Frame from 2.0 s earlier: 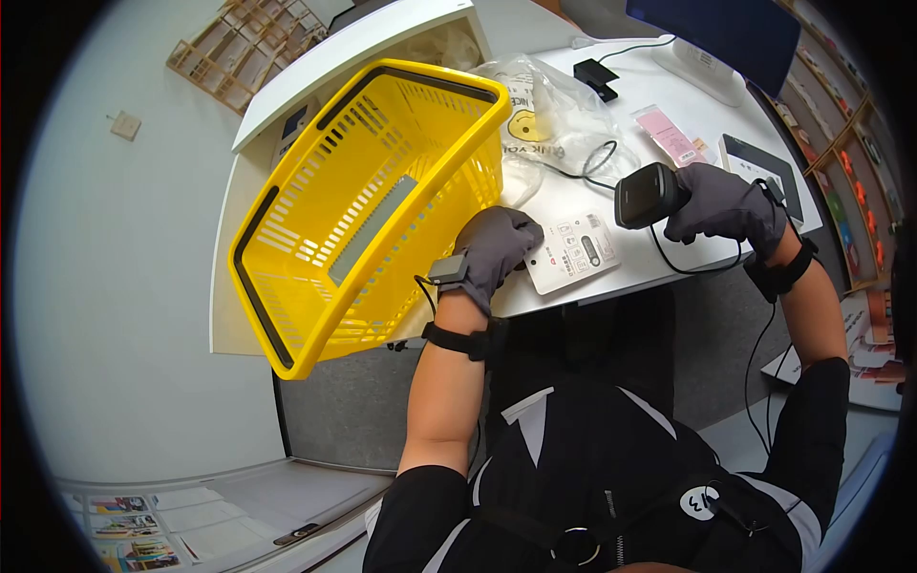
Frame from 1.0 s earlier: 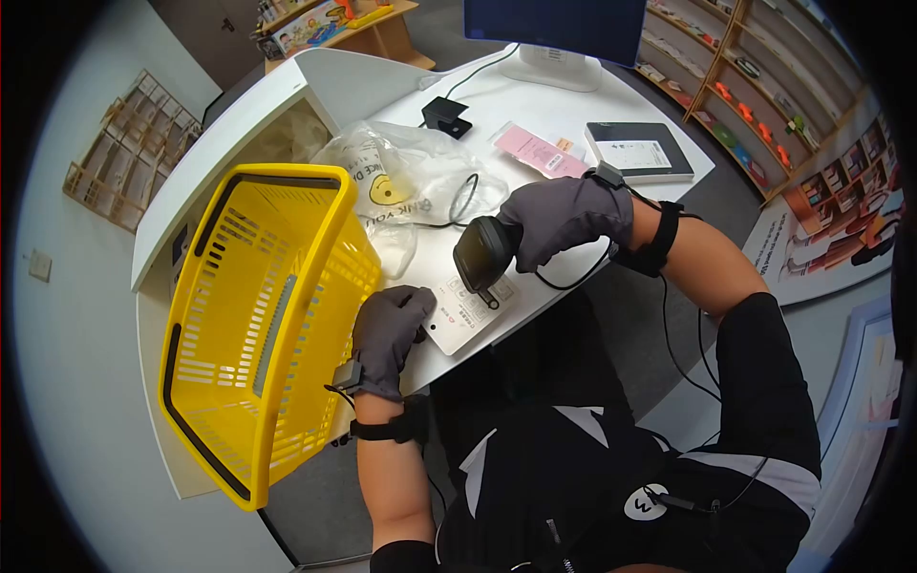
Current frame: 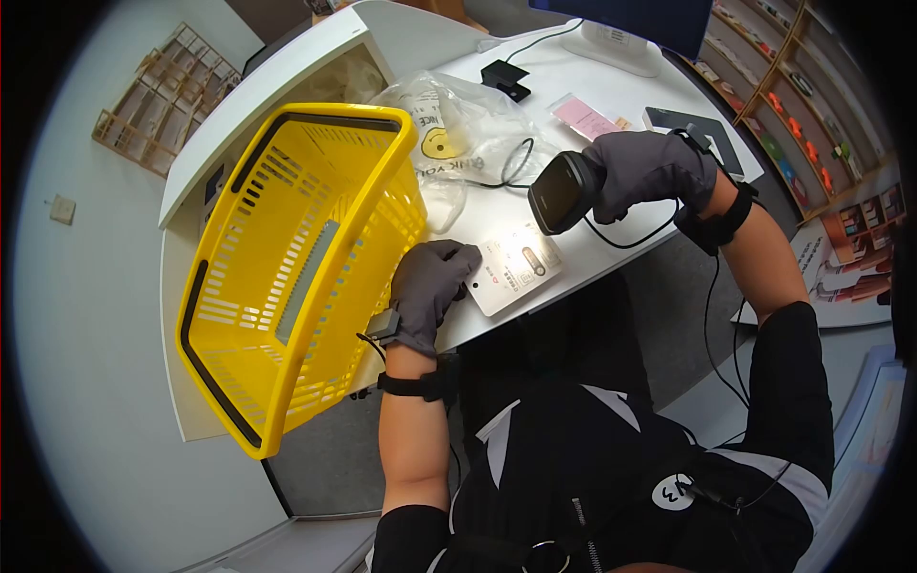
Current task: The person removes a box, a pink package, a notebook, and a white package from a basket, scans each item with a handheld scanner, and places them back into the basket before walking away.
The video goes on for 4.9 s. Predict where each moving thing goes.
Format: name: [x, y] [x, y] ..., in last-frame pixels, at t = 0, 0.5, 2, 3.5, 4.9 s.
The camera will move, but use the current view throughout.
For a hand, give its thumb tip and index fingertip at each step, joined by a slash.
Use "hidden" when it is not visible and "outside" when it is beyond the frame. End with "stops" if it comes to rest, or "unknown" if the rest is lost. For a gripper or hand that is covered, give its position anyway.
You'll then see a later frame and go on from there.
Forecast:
white carded package: [513, 269] [514, 268] [604, 127] [619, 131] [619, 131]
black handheld barcode scanner: [566, 192] [566, 185] [588, 226] [598, 214] [591, 212]
left hand: [474, 252]/[469, 264] [475, 252]/[469, 264] [571, 86]/[563, 101] [289, 259]/[277, 251] [363, 255]/[378, 231]
right hand: [608, 217]/[600, 204] [607, 211]/[600, 197] [609, 240]/[598, 242] [623, 228]/[595, 230] [617, 226]/[592, 232]

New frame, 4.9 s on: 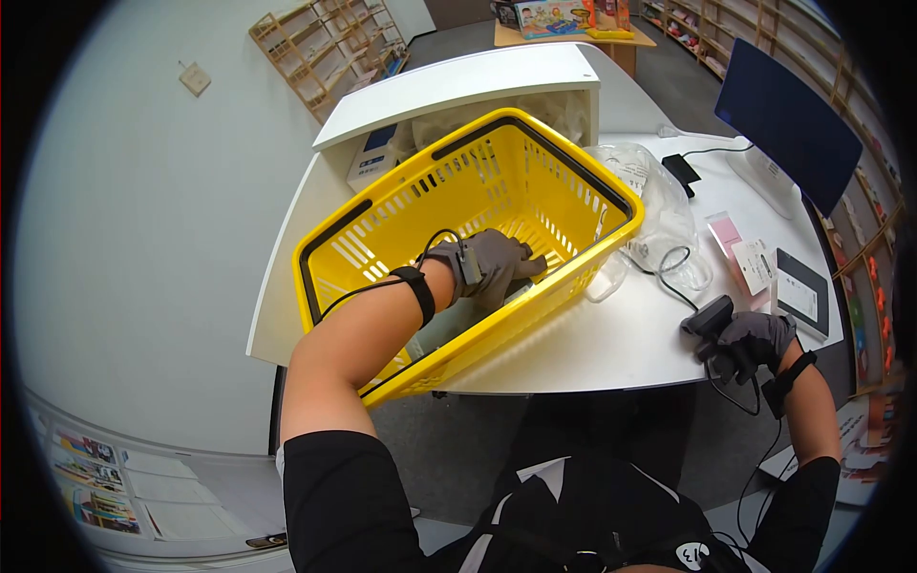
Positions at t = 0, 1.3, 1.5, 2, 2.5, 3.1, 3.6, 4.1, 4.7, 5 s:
left hand: [519, 280]/[537, 264] [531, 279]/[532, 263] [531, 278]/[528, 268] [520, 281]/[521, 269] [517, 267]/[516, 259] [515, 272]/[520, 259] [516, 279]/[523, 262] [493, 240]/[514, 233] [483, 262]/[512, 245] [488, 261]/[519, 242]
right hand: [726, 345]/[703, 341] [724, 344]/[705, 341] [727, 339]/[705, 341] [726, 346]/[705, 344] [727, 341]/[706, 344] [727, 338]/[706, 338] [728, 339]/[705, 335] [727, 340]/[701, 333] [730, 325]/[708, 332] [727, 326]/[709, 332]

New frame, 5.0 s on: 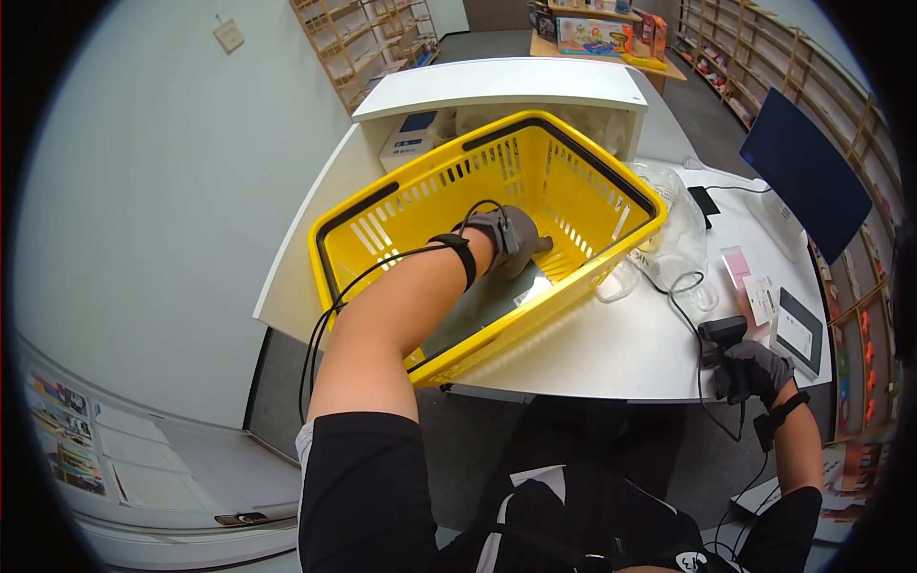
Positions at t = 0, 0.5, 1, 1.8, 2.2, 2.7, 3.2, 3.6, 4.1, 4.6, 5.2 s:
black handheld barcode scanner: [724, 340] [724, 340] [725, 339] [721, 339] [721, 339] [721, 337] [728, 338] [725, 337] [738, 324] stops
gray-blue spiral notebook: [484, 304] [484, 304] [484, 304] [502, 295] [504, 293] [506, 287] [625, 191] [745, 404] [706, 359] [692, 341] [669, 335]
left hand: [512, 255]/[542, 244] [500, 254]/[531, 244] [508, 255]/[549, 238] [509, 238]/[508, 228] [479, 250]/[485, 229] [462, 224]/[458, 217] [421, 206]/[405, 191] [599, 480]/[611, 466] [605, 363]/[595, 363] [608, 344]/[609, 342] [612, 371]/[604, 367]
right hand: [729, 353]/[710, 357] [732, 350]/[711, 357] [731, 351]/[709, 359] [727, 354]/[712, 362] [728, 352]/[713, 363] [726, 351]/[708, 363] [732, 354]/[709, 362] [730, 351]/[708, 359] [734, 335]/[712, 336] [734, 335]/[717, 338] [727, 336]/[709, 336]

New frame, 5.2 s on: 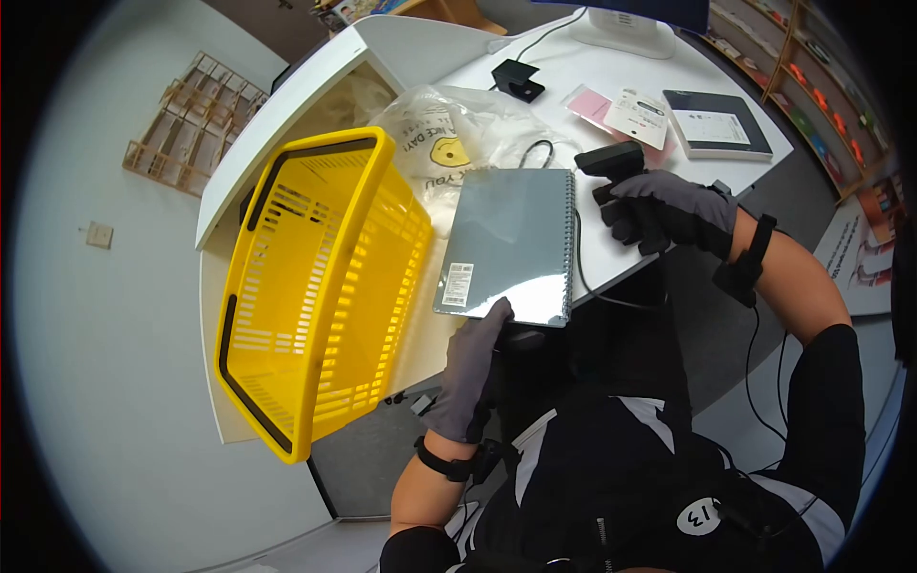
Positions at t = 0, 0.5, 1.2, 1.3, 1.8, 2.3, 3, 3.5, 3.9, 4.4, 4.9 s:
black handheld barcode scanner: [613, 169] [570, 186] [609, 178] [609, 190] [642, 152] [607, 204] [604, 199] [611, 216] [609, 184] [609, 167] [608, 162]
gray-blue spiral notebook: [510, 246] [518, 241] [554, 243] [560, 258] [515, 247] [510, 212] stops
left hand: [501, 309]/[503, 304] [527, 308]/[518, 297] [481, 254]/[511, 257] [505, 264]/[521, 263] [492, 249]/[507, 256] [505, 209]/[524, 216] [510, 212]/[531, 221] [512, 214]/[529, 221] [513, 219]/[529, 225] [518, 216]/[537, 230] [515, 215]/[536, 235]
right hand: [613, 190]/[598, 201] [579, 221]/[561, 216] [614, 232]/[581, 198] [622, 238]/[587, 204] [668, 179]/[665, 163] [630, 249]/[625, 231] [624, 243]/[623, 228] [623, 269]/[629, 250] [621, 222]/[622, 205] [605, 183]/[606, 198] [605, 176]/[599, 189]

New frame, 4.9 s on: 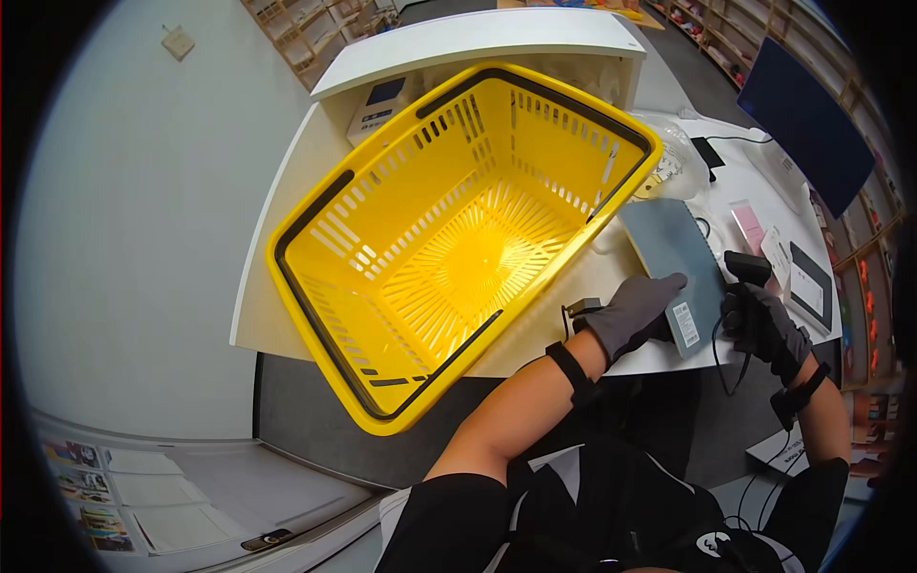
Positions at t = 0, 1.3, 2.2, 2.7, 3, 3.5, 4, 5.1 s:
black handheld barcode scanner: [747, 275] [749, 278] [751, 279] [753, 279] [760, 283] stops
gray-blue spiral notebook: [678, 269] [680, 268] [682, 268] [722, 259] [753, 270] [619, 137] [465, 85] [474, 194]
left hand: [682, 277]/[674, 298] [683, 278]/[682, 300] [678, 273]/[674, 290] [725, 275]/[702, 274] [761, 320]/[720, 301] [564, 224]/[548, 81] [436, 40]/[402, 71] [475, 217]/[448, 215]
right hand: [739, 284]/[729, 290] [746, 285]/[737, 289] [748, 287]/[730, 292] [750, 287]/[734, 289] [757, 289]/[742, 293] [756, 290]/[753, 299] stops

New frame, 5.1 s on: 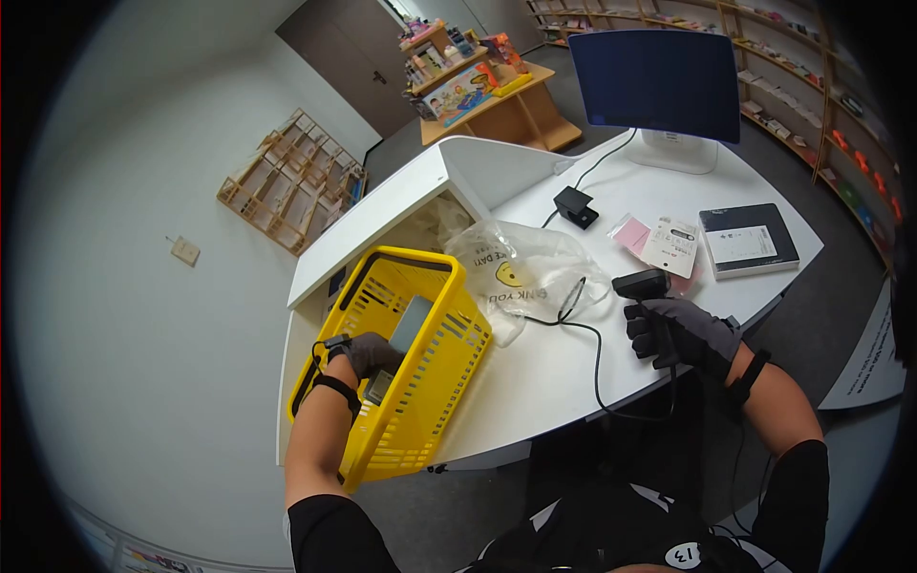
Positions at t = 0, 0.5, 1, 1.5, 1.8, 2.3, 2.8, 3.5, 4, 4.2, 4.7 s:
white carded package: [671, 246] [671, 246] [671, 246] [671, 246] [680, 238] [574, 182] [450, 229] [595, 267] [582, 278] stops
black handheld barcode scanner: [643, 292] [644, 292] [642, 294] [638, 324] [642, 313] [635, 303] [633, 303] [637, 301] [639, 296] [640, 296] [648, 296]
left hand: [403, 357]/[393, 360] [412, 364]/[407, 362] [431, 247]/[413, 258] [690, 285]/[669, 255] [673, 261]/[654, 244] [561, 188]/[538, 185] [432, 243]/[417, 247] [582, 273]/[573, 276] [587, 343]/[568, 336] [553, 365]/[539, 357] [553, 366]/[540, 344]
right hand: [639, 305]/[636, 312] [640, 306]/[644, 314] [639, 306]/[629, 317] [629, 316]/[623, 330] [632, 317]/[629, 331] [627, 315]/[621, 330] [634, 310]/[625, 325] [637, 308]/[627, 325] [636, 306]/[630, 321] [635, 306]/[627, 320] [646, 315]/[656, 319]

